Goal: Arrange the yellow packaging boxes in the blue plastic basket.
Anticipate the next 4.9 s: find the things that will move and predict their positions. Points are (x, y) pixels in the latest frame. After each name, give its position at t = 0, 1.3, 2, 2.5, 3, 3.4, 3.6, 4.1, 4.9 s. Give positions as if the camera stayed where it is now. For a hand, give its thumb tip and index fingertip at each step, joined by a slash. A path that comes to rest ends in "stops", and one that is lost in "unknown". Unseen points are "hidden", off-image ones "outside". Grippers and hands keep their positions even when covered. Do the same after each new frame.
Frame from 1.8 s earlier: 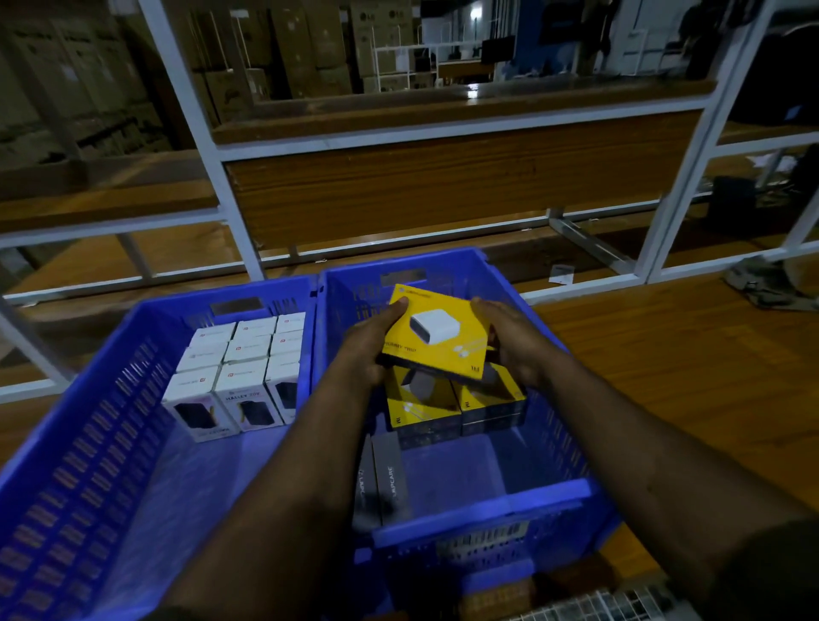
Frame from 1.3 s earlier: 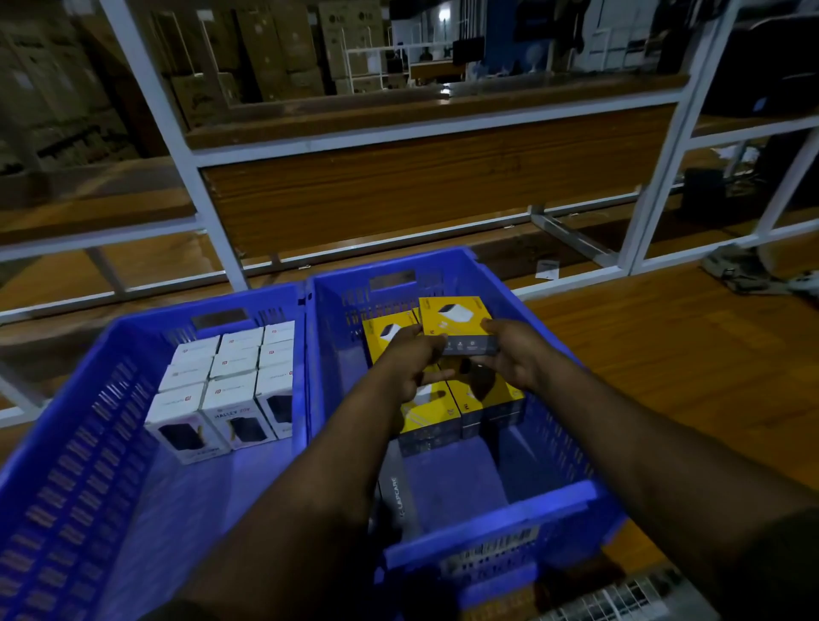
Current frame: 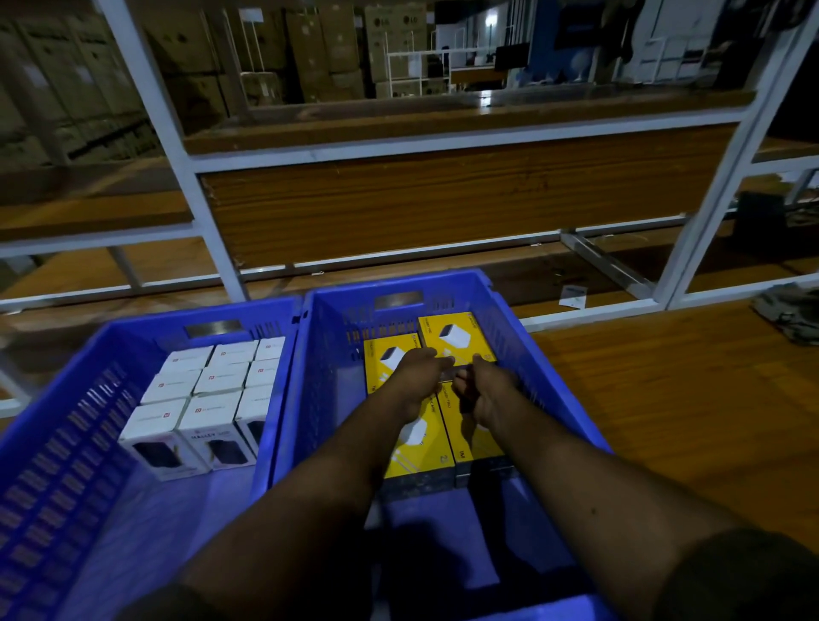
yellow packaging box: (456, 339) (457, 358) stops
yellow packaging box: hidden (385, 558) (431, 434) (396, 382) (423, 380) (441, 381) (441, 381) (426, 368) (394, 367)
left hand: (454, 358)/(437, 353) (390, 368)/(387, 387) (414, 378)/(406, 395) (428, 384)/(417, 395) (395, 359)/(419, 379) (411, 360)/(425, 376) (413, 363)/(426, 376) (388, 341)/(416, 368) (372, 361)/(384, 363)
right hand: (473, 354)/(461, 364) (359, 538)/(377, 524) (446, 388)/(438, 391) (435, 352)/(424, 335) (444, 335)/(437, 343) (449, 333)/(449, 338) (448, 334)/(448, 338) (431, 342)/(435, 304) (420, 380)/(416, 385)

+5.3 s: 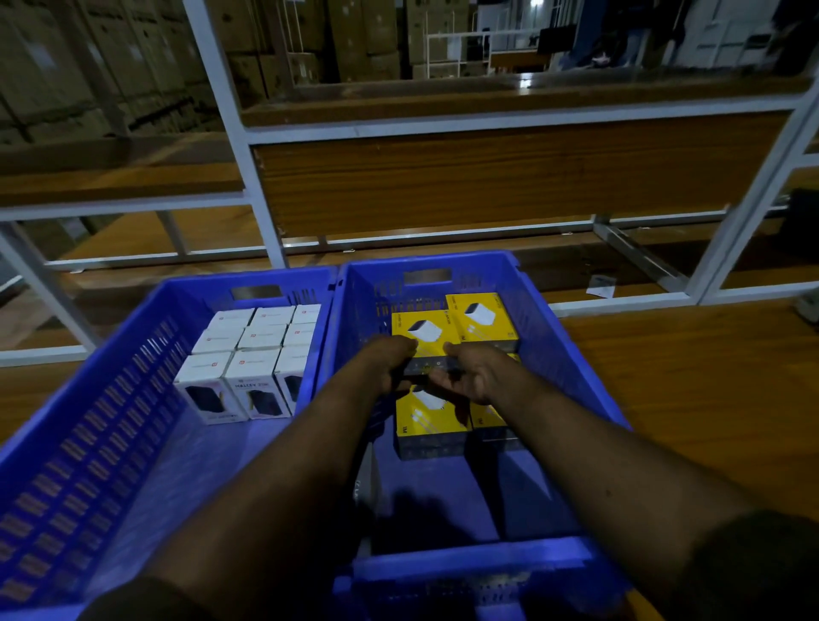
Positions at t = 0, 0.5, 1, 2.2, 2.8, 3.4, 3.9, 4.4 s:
yellow packaging box: (425, 337) (420, 324) stops
yellow packaging box: (366, 480) (366, 480) (366, 480) (397, 486) (449, 358) (436, 343) (460, 354) (494, 380)
left hand: (415, 346)/(414, 355) (416, 325)/(394, 328) (419, 320)/(409, 322) (410, 341)/(404, 352) (430, 326)/(433, 338) (419, 327)/(427, 339) (449, 360)/(434, 348) (471, 388)/(463, 379)
right hand: (442, 347)/(440, 347) (440, 355)/(438, 350) (438, 349)/(439, 345) (404, 445)/(402, 446) (476, 329)/(466, 341) (481, 338)/(455, 314) (499, 344)/(490, 318) (492, 361)/(500, 359)

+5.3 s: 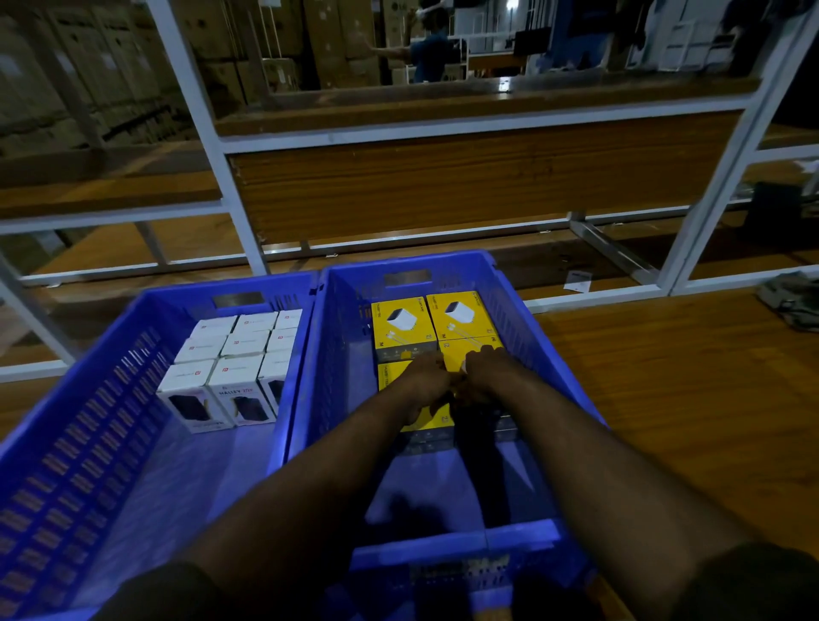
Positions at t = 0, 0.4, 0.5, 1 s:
left hand: (457, 374)/(451, 371) (393, 332)/(357, 336) (398, 337)/(364, 335) (413, 341)/(374, 333)
right hand: (461, 390)/(472, 363) (473, 396)/(472, 351) stops

